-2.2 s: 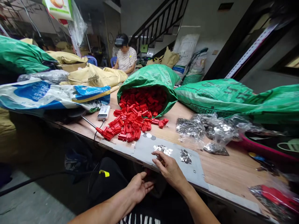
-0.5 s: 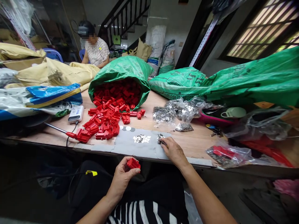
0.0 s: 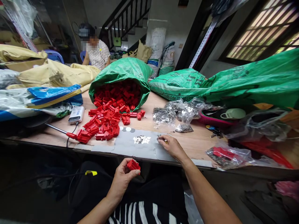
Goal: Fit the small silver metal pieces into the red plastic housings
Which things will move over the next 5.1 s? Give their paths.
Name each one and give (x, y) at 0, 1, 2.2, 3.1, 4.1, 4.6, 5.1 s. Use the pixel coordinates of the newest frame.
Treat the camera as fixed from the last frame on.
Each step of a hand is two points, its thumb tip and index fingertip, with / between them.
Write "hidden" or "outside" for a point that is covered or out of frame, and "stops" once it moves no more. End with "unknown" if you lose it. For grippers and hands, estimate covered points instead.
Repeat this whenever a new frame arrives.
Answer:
pile of small silver metal pieces: (160, 138) (158, 139) (156, 140) (156, 140) (153, 140) stops
right hand: (160, 140)/(158, 139) (158, 142)/(157, 142) (158, 141)/(156, 139) (157, 142)/(156, 142) (153, 139)/(153, 140) (154, 140)/(152, 140) (155, 140)/(153, 139)

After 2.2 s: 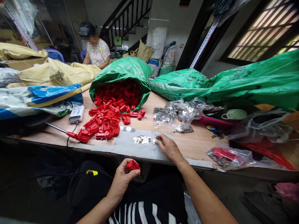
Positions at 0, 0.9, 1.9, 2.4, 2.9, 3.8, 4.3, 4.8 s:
red plastic housing: (133, 166) (133, 166) (134, 167) (134, 167) (134, 167) (137, 154) (144, 154) (143, 153)
left hand: (140, 169)/(136, 164) (140, 170)/(136, 164) (140, 171)/(137, 165) (140, 170)/(137, 165) (140, 171)/(137, 165) (142, 151)/(139, 145) (146, 142)/(144, 147) (144, 142)/(143, 146)
right hand: (159, 141)/(157, 139) (157, 142)/(156, 142) (153, 139)/(153, 140) (155, 140)/(152, 140) (156, 140)/(153, 139) (151, 144)/(149, 143) (148, 148)/(147, 145) (148, 146)/(149, 150)

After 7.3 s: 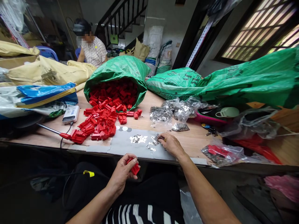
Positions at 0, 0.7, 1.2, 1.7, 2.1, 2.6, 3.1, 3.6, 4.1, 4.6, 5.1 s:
red plastic housing: (135, 168) (136, 172) (136, 174) (136, 174) (136, 175) stops
small yellow-handled screwdriver: hidden hidden hidden hidden hidden hidden (166, 135) (173, 145) (169, 145) (168, 148) (168, 145)
left hand: (138, 158)/(136, 159) (140, 163)/(138, 163) (140, 163)/(138, 164) (140, 164)/(138, 165) stops
right hand: (160, 139)/(158, 139) (157, 138)/(156, 139) (154, 138)/(152, 137) (153, 138)/(150, 138) (163, 139)/(161, 137) (160, 137)/(158, 134) (162, 136)/(161, 137) (168, 145)/(167, 144) (166, 144)/(164, 144) (164, 147)/(164, 149) (164, 145)/(165, 147)

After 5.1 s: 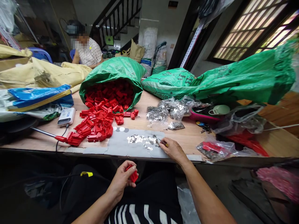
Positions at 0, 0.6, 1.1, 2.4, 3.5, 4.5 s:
red plastic housing: (133, 175) (133, 176) (133, 176) (134, 176) (130, 161) (127, 163)
small yellow-handled screwdriver: (164, 144) (162, 147) hidden hidden (162, 141) (137, 160)
left hand: (137, 165)/(135, 166) (137, 165)/(135, 166) (137, 165)/(135, 166) (137, 165)/(135, 166) (134, 165)/(129, 155) (131, 166)/(129, 155)
right hand: (161, 144)/(161, 146) (159, 147)/(159, 148) (160, 142)/(157, 141) (161, 137)/(162, 140) (157, 142)/(158, 141) (136, 160)/(132, 161)

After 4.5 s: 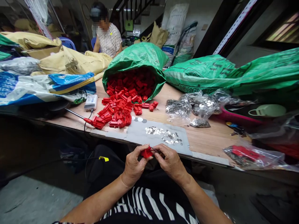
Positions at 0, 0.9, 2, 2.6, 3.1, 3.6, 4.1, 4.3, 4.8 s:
red plastic housing: (147, 153) (151, 160) (151, 159) (141, 145) (140, 146) (142, 147) stops
small yellow-handled screwdriver: (156, 151) (160, 153) (159, 155) (158, 141) (157, 133) (159, 135) (160, 137) (158, 141) (154, 147)
left hand: (150, 157)/(149, 146) (152, 161)/(155, 152) (154, 164)/(153, 154) (143, 147)/(140, 141) (144, 148)/(141, 141) (146, 149)/(143, 142) (143, 145)/(142, 138) stops
right hand: (155, 152)/(151, 152) (154, 156)/(156, 154) (156, 160)/(157, 157) (154, 133)/(152, 133) (153, 132)/(152, 132) (155, 134)/(152, 134) (154, 137)/(152, 138) (152, 141)/(149, 141) (151, 149)/(149, 150)

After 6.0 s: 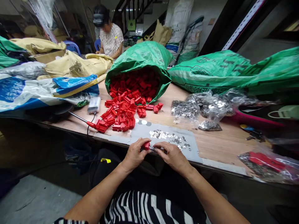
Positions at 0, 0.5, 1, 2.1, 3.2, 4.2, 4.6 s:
red plastic housing: (146, 146) (146, 146) (146, 147) (148, 154) hidden hidden hidden
small yellow-handled screwdriver: (156, 148) (154, 150) hidden hidden hidden (156, 162) hidden
pile of small silver metal pieces: (179, 141) (179, 141) (179, 141) (179, 141) (179, 141) (179, 141) (172, 141)
left hand: (150, 150)/(152, 140) (150, 150)/(152, 142) (149, 151)/(151, 143) (145, 147)/(149, 149) (145, 160)/(146, 161) (154, 163)/(151, 151) (149, 157)/(152, 150)
right hand: (157, 149)/(153, 147) (156, 151)/(152, 150) (154, 150)/(151, 150) (156, 159)/(149, 149) (132, 141)/(127, 135) (153, 165)/(147, 159) (173, 143)/(171, 139)

